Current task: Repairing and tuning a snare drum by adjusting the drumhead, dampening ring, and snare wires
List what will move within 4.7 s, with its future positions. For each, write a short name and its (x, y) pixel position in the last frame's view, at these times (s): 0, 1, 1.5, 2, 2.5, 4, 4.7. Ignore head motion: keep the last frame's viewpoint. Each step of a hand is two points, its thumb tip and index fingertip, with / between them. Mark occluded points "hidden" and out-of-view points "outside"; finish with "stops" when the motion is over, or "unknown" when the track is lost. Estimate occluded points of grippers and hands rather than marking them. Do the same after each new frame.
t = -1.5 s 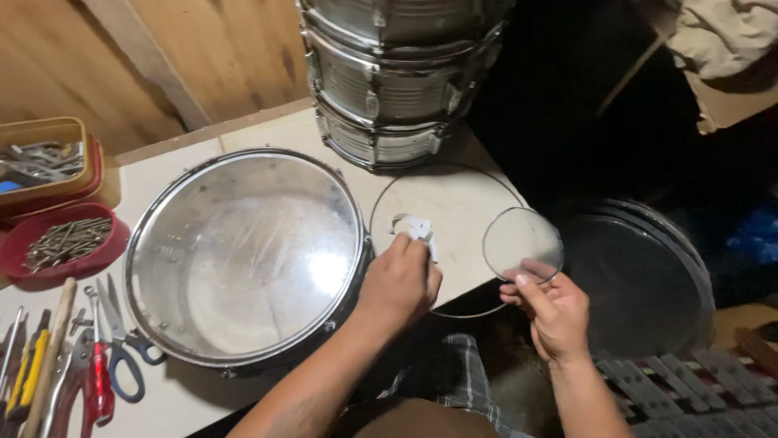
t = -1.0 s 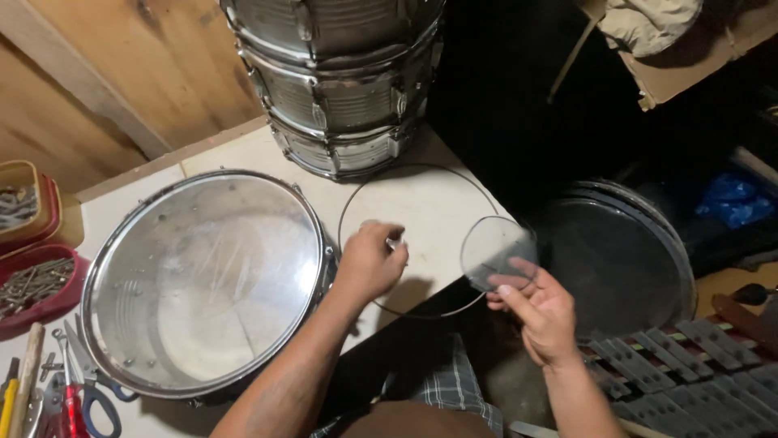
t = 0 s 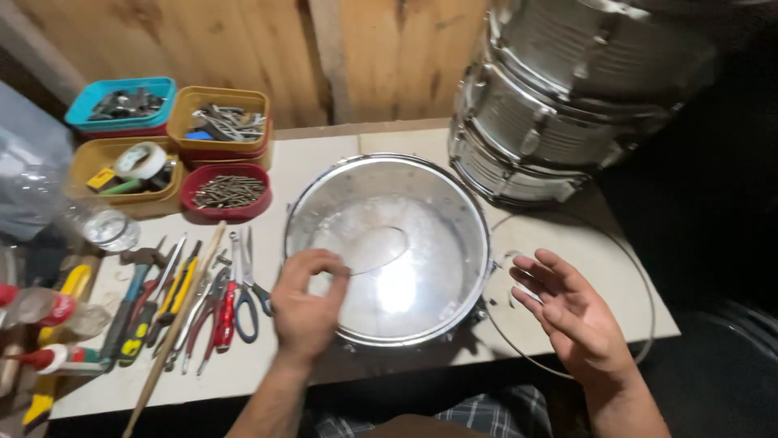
clear round plastic patch with dark edge: (371, 251) (396, 218) (405, 220) (397, 175) (390, 191) (254, 281) (221, 331)
left hand: (344, 267)/(342, 271) (366, 227)/(361, 222) (378, 206)/(377, 193) (373, 166)/(367, 158) (364, 181)/(351, 164) (215, 289)/(206, 281) (172, 346)/(171, 335)
right hand: (545, 310)/(537, 254) (423, 225)/(425, 222) (432, 228)/(434, 224) (425, 179)/(435, 163) (420, 192)/(436, 165) (368, 345)/(374, 326) (406, 345)/(437, 339)

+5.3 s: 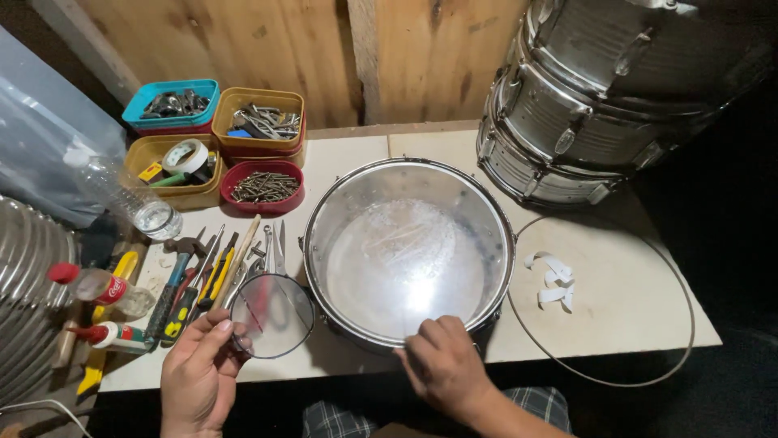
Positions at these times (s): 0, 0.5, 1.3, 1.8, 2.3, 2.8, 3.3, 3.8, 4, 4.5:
clear round plastic patch with dark edge: (272, 315) (304, 287) (428, 219) (432, 231) (432, 230) (431, 231) (431, 234) stops
snare drum with clear head: (408, 253) (414, 251) (429, 255) stops
left hand: (226, 325)/(226, 315) (262, 292)/(256, 285) (402, 211)/(389, 201) (409, 225)/(394, 216) (413, 222)/(402, 213) (414, 226)/(403, 212) (413, 231)/(403, 217) (414, 232)/(408, 219) (413, 227)/(413, 218) (410, 231)/(415, 236)
right hand: (397, 347)/(414, 351) (444, 341)/(449, 344) (480, 234)/(487, 221) (454, 226)/(467, 206) (450, 228)/(461, 202) (450, 231)/(458, 201) (446, 233)/(455, 203) (444, 238)/(450, 208) (440, 238)/(444, 210) (442, 244)/(442, 238)

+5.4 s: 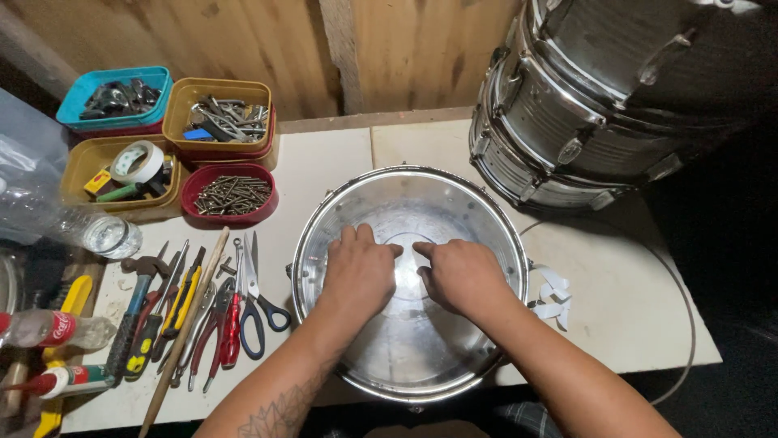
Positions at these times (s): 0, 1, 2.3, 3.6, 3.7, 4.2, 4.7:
left hand: (387, 258)/(399, 255) (393, 257)/(372, 205) (391, 285)/(370, 229) (414, 274)/(392, 214) (416, 259)/(393, 203) (422, 233)/(396, 183) (433, 283)/(420, 232)
right hand: (426, 271)/(422, 253) (417, 243)/(443, 209) (419, 244)/(443, 212) (421, 250)/(443, 213) (422, 254)/(444, 216) (430, 274)/(451, 236) (487, 279)/(505, 265)

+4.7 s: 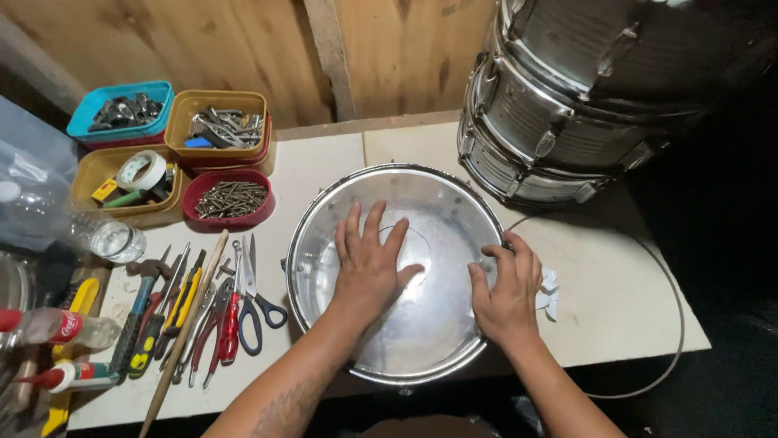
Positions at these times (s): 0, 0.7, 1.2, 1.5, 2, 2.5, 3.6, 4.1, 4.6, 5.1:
left hand: (419, 272)/(404, 223) (427, 238)/(400, 189) (433, 273)/(415, 222) (430, 287)/(407, 232) (385, 274)/(335, 217) (376, 249)/(327, 208) (346, 219)/(318, 208) (350, 219)/(315, 208) (351, 221)/(312, 206) (344, 216)/(310, 207)
right hand: (471, 266)/(487, 252) (474, 270)/(489, 238) (483, 268)/(491, 240) (485, 269)/(489, 243) (483, 269)/(487, 246) (441, 277)/(484, 223) (413, 270)/(447, 200) (410, 284)/(425, 208) (404, 240)/(427, 184) (401, 259)/(418, 200)

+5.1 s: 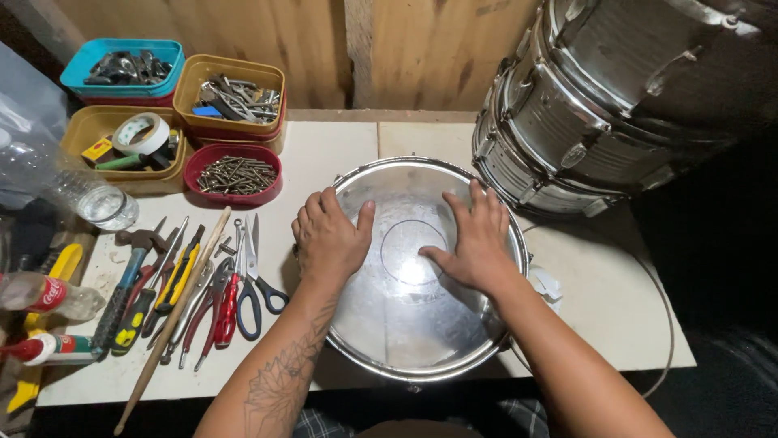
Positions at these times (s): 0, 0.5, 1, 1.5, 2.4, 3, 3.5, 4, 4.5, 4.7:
right hand: (423, 255)/(446, 196) (421, 280)/(442, 218) (415, 222)/(441, 176) (416, 246)/(435, 198) (405, 230)/(430, 184) (397, 234)/(417, 187) (395, 275)/(415, 219) (384, 229)/(410, 183) (392, 285)/(417, 223) (438, 258)/(461, 221)

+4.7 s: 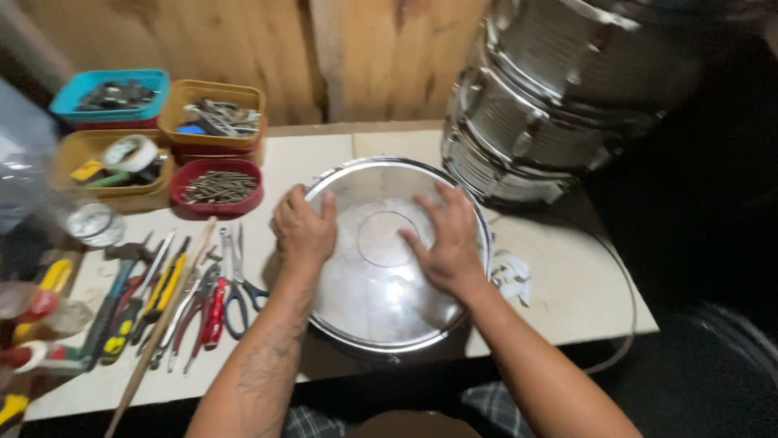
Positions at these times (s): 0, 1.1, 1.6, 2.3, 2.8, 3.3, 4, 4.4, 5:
snare drum with clear head: (389, 254) (389, 254) (389, 254) (387, 267) (371, 241) (375, 241) (367, 238) (368, 236) (359, 223)
bunch of white paper scraps: (512, 277) (497, 271) (564, 291) (511, 333) (468, 350) (436, 364) hidden hidden hidden
wooden drumstick: (162, 325) (162, 325) (162, 325) (162, 325) (162, 325) (162, 325) (168, 292) (201, 261) (262, 180)
left hand: (332, 196)/(303, 187) (333, 197)/(307, 192) (339, 198)/(318, 191) (478, 362)/(478, 336) (419, 312)/(410, 301) (356, 374)/(352, 357) (138, 376)/(125, 358) (160, 337)/(146, 323) (205, 250)/(198, 241)
right hand: (404, 235)/(421, 200) (502, 263)/(501, 258) (581, 244)/(572, 270) (500, 284)/(509, 309) (483, 312)/(477, 352) (435, 359)/(424, 346) (424, 289)/(432, 322) (404, 289)/(396, 307) (398, 253)/(383, 263)

